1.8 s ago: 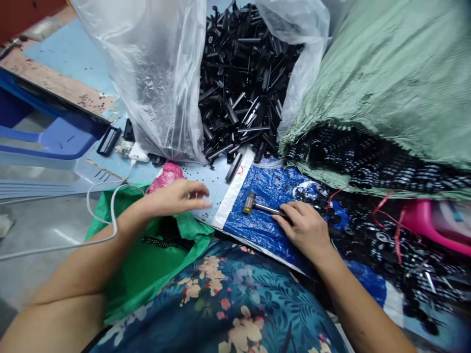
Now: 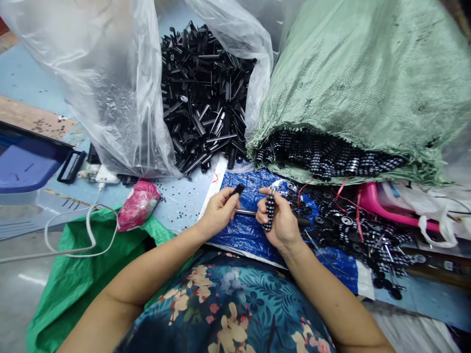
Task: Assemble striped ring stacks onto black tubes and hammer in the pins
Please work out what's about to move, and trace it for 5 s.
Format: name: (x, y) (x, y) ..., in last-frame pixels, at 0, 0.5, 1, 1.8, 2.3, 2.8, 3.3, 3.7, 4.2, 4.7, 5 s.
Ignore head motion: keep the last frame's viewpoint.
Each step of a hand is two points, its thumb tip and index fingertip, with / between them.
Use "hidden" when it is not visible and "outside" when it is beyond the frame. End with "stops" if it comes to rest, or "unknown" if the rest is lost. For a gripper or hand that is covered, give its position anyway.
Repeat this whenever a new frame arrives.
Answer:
black plastic tube: (234, 195) (226, 178) (226, 178) (226, 178) (226, 178) (226, 178) (226, 178) (226, 178) (233, 176) (258, 202) (252, 209)
striped ring stack: (269, 212) (256, 200) (249, 209) (268, 214) (257, 213) (265, 219) (273, 218) (264, 220) (274, 214) (257, 217) (254, 216)
left hand: (238, 193)/(239, 198) (259, 196)/(258, 193) (259, 195)/(257, 196) (277, 215)/(275, 214) (268, 204)/(268, 200) (281, 209)/(276, 210) (281, 215)/(275, 220) (272, 206)/(271, 206) (235, 180)/(232, 182) (264, 206)/(259, 202) (260, 206)/(256, 205)
right hand: (274, 189)/(261, 193) (265, 198)/(259, 190) (308, 193)/(304, 187) (284, 212)/(280, 203) (309, 222)/(309, 209) (321, 212)/(316, 206) (288, 213)/(282, 207) (256, 234)/(277, 200) (258, 233)/(281, 197) (252, 230)/(274, 201) (246, 231)/(266, 197)

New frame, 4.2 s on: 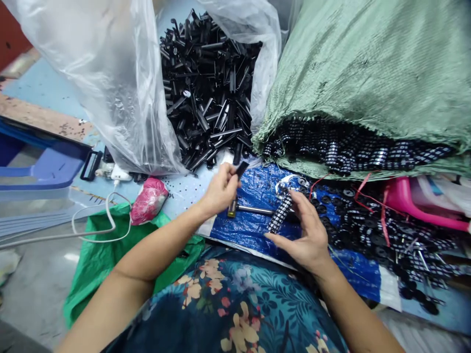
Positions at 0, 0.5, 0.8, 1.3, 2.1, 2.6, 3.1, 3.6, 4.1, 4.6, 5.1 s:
small hammer with yellow tip: (269, 213) (269, 213) (269, 213) (277, 203) (256, 222) (271, 220) stops
black plastic tube: (238, 174) (263, 201) (256, 208) (225, 193) (195, 219) hidden hidden hidden hidden hidden hidden
striped ring stack: (280, 214) (262, 216) (259, 215) (222, 199) (191, 223) hidden hidden hidden hidden hidden hidden
black plastic tube: hidden hidden hidden hidden hidden hidden (201, 183) (251, 198) (259, 200) (255, 207) (248, 198)
striped ring stack: hidden hidden hidden hidden hidden hidden (353, 151) (303, 213) (272, 202) (261, 215) (244, 209)
left hand: (239, 177)/(236, 180) (268, 206)/(264, 201) (264, 205)/(262, 204) (228, 203)/(222, 198) (191, 231)/(189, 223) (203, 163)/(203, 165) (208, 169)/(205, 174) (262, 196)/(256, 197) (280, 214)/(269, 212) (266, 203)/(266, 205) (251, 202)/(248, 198)
right hand: (264, 233)/(288, 196) (257, 229)/(279, 200) (251, 230)/(270, 196) (274, 215)/(269, 206) (259, 228)/(255, 220) (290, 199)/(292, 193) (344, 154)/(351, 143) (322, 188)/(296, 191) (266, 224)/(289, 181) (251, 232)/(275, 206) (252, 229)/(266, 198)

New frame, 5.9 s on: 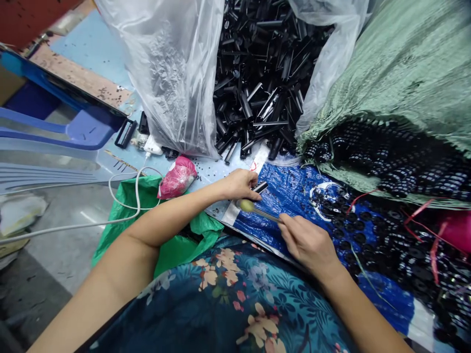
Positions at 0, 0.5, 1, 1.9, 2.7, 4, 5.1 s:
small hammer with yellow tip: (274, 218) (285, 221) (309, 225) stops
black plastic tube: (257, 189) (183, 220) hidden hidden hidden hidden hidden
striped ring stack: (252, 194) (182, 225) hidden hidden hidden hidden hidden
striped ring stack: hidden hidden hidden (356, 195) (302, 216) (299, 205) (300, 207)
left hand: (262, 200)/(255, 191) (208, 205)/(206, 195) (229, 151)/(225, 152) (293, 184)/(288, 175) (329, 209)/(320, 211) (317, 195)/(313, 194) (317, 200)/(306, 205)
right hand: (284, 227)/(280, 218) (289, 226)/(291, 220) (389, 182)/(434, 159) (330, 206)/(394, 173) (367, 218)/(361, 209) (341, 179)/(334, 173) (299, 218)/(320, 186)

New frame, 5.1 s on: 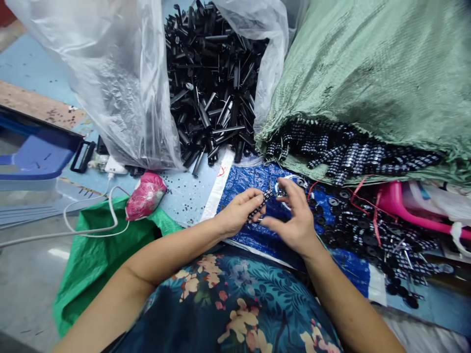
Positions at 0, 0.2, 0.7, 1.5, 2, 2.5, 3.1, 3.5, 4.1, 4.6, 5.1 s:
small hammer with yellow tip: (265, 220) (265, 220) (265, 220) (265, 220) (265, 220) (265, 220) (269, 209) (263, 217) (248, 221) (270, 219) (270, 219)
striped ring stack: (260, 206) (256, 208) (260, 216) (278, 216) (264, 213) (255, 211) (223, 197) (221, 201) (132, 256) hidden hidden
black plastic tube: hidden hidden (185, 152) (252, 194) (254, 198) (256, 196) (227, 191) (226, 195) (133, 251) hidden hidden
black plastic tube: hidden hidden hidden hidden hidden hidden hidden hidden hidden (214, 145) (224, 187)
striped ring stack: hidden hidden hidden hidden hidden hidden hidden hidden hidden (354, 155) (376, 173)
left hand: (270, 197)/(266, 202) (263, 193)/(263, 194) (191, 161)/(193, 161) (252, 195)/(249, 186) (260, 186)/(260, 199) (264, 201)/(263, 196) (231, 199)/(227, 196) (234, 202)/(225, 195) (195, 196)/(195, 188) (213, 146)/(214, 147) (234, 161)/(232, 163)
right hand: (260, 216)/(273, 184) (252, 222)/(273, 187) (255, 232)/(268, 196) (265, 244)/(281, 192) (255, 231)/(279, 198) (251, 222)/(269, 193) (274, 221)/(270, 211) (261, 220)/(255, 213) (256, 223)/(256, 214) (338, 165)/(358, 158) (377, 176)/(386, 172)

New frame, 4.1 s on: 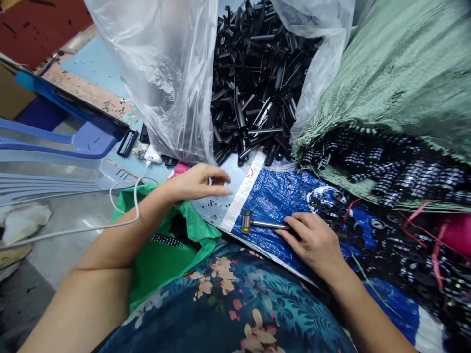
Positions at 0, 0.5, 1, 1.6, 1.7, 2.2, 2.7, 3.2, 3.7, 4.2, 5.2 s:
small hammer with yellow tip: (277, 227) (312, 229) (312, 229) (312, 229) (312, 229) (312, 229) (312, 229) (287, 225) (287, 207) (278, 231) (315, 229)
black plastic tube: hidden (247, 144) (256, 188) (270, 221) (276, 214) (294, 204) (298, 213) (269, 189) (252, 190) (213, 211) hidden
striped ring stack: hidden (412, 171) (447, 196) (323, 228) (327, 229) (308, 207) (304, 219) (261, 194) (249, 195) (208, 215) hidden
left hand: (226, 192)/(225, 185) (247, 145)/(247, 146) (271, 162)/(267, 164) (285, 200)/(286, 202) (289, 196)/(290, 205) (320, 220)/(301, 217) (314, 208)/(307, 209) (277, 197)/(273, 192) (258, 202)/(252, 196) (218, 217)/(217, 206) (273, 166)/(267, 164)
right hand: (281, 229)/(282, 220) (389, 180)/(417, 176) (450, 200)/(462, 196) (340, 204)/(313, 206) (347, 204)/(318, 203) (296, 233)/(337, 193) (286, 236)/(331, 212) (286, 231)/(294, 213) (296, 221)/(294, 211) (288, 237)/(284, 227) (422, 184)/(449, 174)

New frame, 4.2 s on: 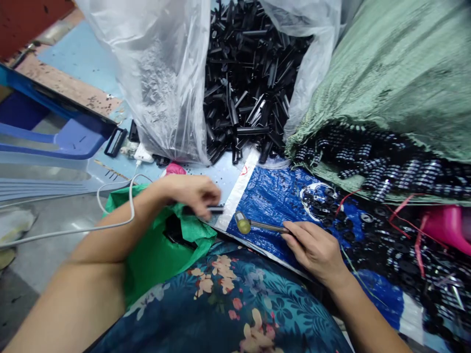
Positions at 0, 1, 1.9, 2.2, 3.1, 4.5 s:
small hammer with yellow tip: (275, 228) (312, 227) (312, 227) (312, 227) (312, 227) (261, 221)
black plastic tube: hidden (274, 149) (277, 194) (283, 196) (295, 198) (251, 194)
striped ring stack: hidden (433, 170) (307, 214) (322, 221) (301, 218) (246, 199)
left hand: (215, 216)/(214, 204) (270, 164)/(264, 161) (298, 204)/(282, 206) (294, 195)/(291, 200) (301, 194)/(295, 210) (257, 205)/(248, 195)
right hand: (286, 234)/(281, 224) (415, 180)/(441, 171) (303, 216)/(306, 211) (346, 200)/(316, 202) (283, 233)/(329, 205) (274, 232)/(268, 220)

